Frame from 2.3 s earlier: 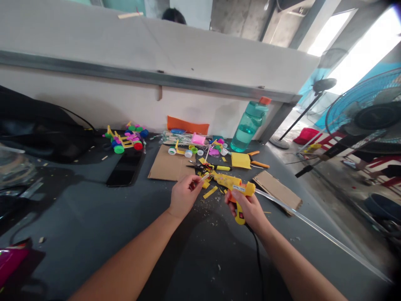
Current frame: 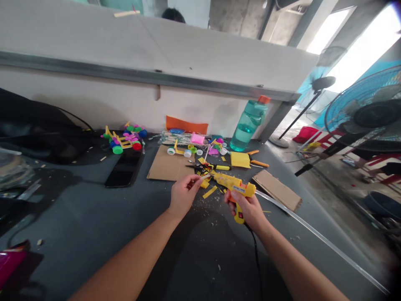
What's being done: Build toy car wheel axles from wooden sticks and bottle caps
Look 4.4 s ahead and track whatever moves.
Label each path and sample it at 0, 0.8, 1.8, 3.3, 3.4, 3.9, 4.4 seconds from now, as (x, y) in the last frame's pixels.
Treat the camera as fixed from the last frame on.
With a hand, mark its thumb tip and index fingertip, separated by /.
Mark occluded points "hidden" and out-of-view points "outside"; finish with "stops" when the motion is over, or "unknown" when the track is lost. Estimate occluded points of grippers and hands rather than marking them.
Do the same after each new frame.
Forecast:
yellow hot glue gun: (236, 186) (236, 186) (233, 187) (238, 185) (237, 185) (249, 173) (268, 180)
right hand: (231, 191)/(227, 201) (230, 192)/(226, 202) (228, 193)/(224, 202) (232, 190)/(226, 198) (232, 189)/(226, 197) (242, 178)/(244, 181) (273, 193)/(275, 184)

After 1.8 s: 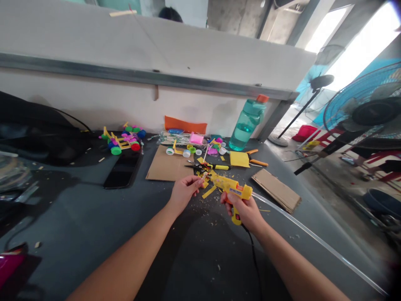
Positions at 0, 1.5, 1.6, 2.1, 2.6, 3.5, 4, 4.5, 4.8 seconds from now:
yellow hot glue gun: (232, 186) (236, 184) (236, 184) (247, 173) (267, 179) (268, 189) stops
small wooden stick: (204, 176) (205, 179) (205, 179) (203, 175) (201, 175) (217, 192) stops
left hand: (205, 180)/(203, 182) (205, 183)/(205, 184) (205, 182)/(205, 184) (202, 180)/(201, 179) (201, 178)/(200, 178) (214, 194)/(211, 193) (213, 194)/(212, 192) (211, 194)/(213, 195) (212, 195)/(214, 196)
right hand: (227, 193)/(223, 202) (230, 189)/(225, 198) (231, 189)/(225, 197) (241, 178)/(243, 180) (272, 192)/(274, 184) (220, 195)/(218, 189) (222, 193)/(220, 191) stops

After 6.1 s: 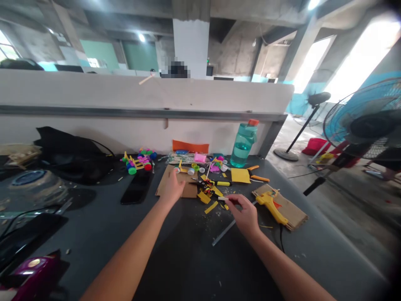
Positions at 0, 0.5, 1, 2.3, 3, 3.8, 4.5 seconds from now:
small wooden stick: (222, 199) (223, 198) (235, 191) (205, 211) stops
yellow stick chassis with bottle cap wheels: (183, 170) (185, 171) (195, 212) (196, 217) stops
left hand: (182, 180)/(178, 168) (179, 175)/(180, 169) (188, 214)/(190, 204) (194, 221)/(197, 211) stops
right hand: (228, 200)/(227, 199) (228, 200)/(226, 200) (240, 193)/(240, 192) (210, 212)/(209, 213) stops

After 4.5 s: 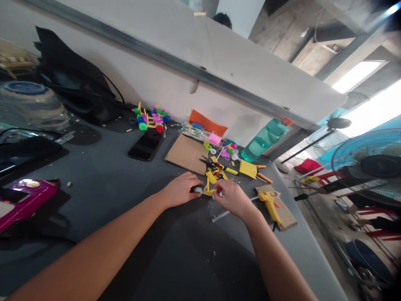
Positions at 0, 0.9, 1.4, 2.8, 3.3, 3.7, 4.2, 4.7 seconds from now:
yellow hot glue gun: (269, 202) (269, 202) (269, 202) (269, 202) (269, 202) (269, 199) (272, 181) (246, 195)
small wooden stick: (214, 191) (221, 186) (237, 170) (230, 191) (223, 181) (216, 177) stops
yellow stick chassis with bottle cap wheels: (207, 191) (209, 192) (192, 155) (196, 152) stops
left hand: (201, 195)/(205, 186) (201, 195)/(205, 186) (186, 161)/(186, 156) (230, 192)/(229, 191) (222, 182)/(222, 180) (215, 180)/(217, 178) (213, 181)/(216, 179) (211, 180)/(214, 178)
right hand: (217, 192)/(216, 192) (225, 186)/(225, 186) (242, 171)/(242, 171) (234, 195)/(229, 190) (249, 189)/(249, 182) (267, 208)/(274, 205) (265, 194)/(266, 185) (240, 201)/(232, 204)

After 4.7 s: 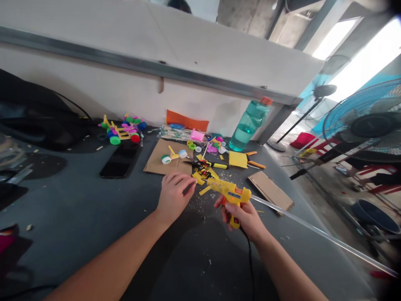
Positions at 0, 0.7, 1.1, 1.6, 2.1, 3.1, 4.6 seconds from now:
yellow hot glue gun: (231, 193) (228, 195) (229, 194) (228, 194) (228, 195) (229, 195) (240, 184)
right hand: (224, 203)/(218, 206) (223, 202)/(220, 211) (222, 201)/(220, 213) (222, 201)/(222, 215) (221, 203)/(223, 217) (221, 202)/(223, 217) (231, 189)/(230, 195)

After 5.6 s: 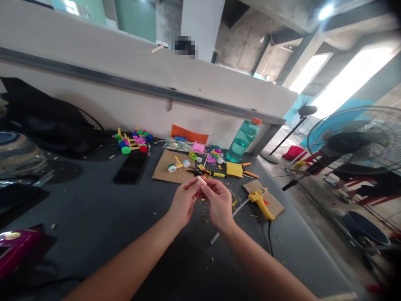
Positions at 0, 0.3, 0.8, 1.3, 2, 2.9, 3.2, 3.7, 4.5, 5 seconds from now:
small wooden stick: (201, 181) (203, 171) (207, 173) (204, 180) (203, 198) (201, 199) (202, 199) (201, 199) (203, 198) (199, 201)
yellow stick chassis with bottle cap wheels: (179, 166) (179, 166) (179, 166) (197, 190) (199, 202) stops
left hand: (202, 182)/(203, 178) (197, 179)/(196, 173) (172, 175)/(171, 168) (185, 193)/(188, 186) (186, 205)/(191, 198) (186, 205)/(191, 198) (186, 205)/(191, 198) (186, 205)/(191, 198) (186, 204)/(192, 196) (188, 194)/(188, 190)
right hand: (202, 185)/(202, 181) (207, 175)/(206, 175) (211, 172)/(211, 170) (208, 178)/(208, 178) (206, 201)/(207, 203) (208, 201)/(207, 204) (208, 202)/(206, 204) (207, 202)/(207, 205) (207, 211)/(205, 195) (200, 217)/(206, 207)

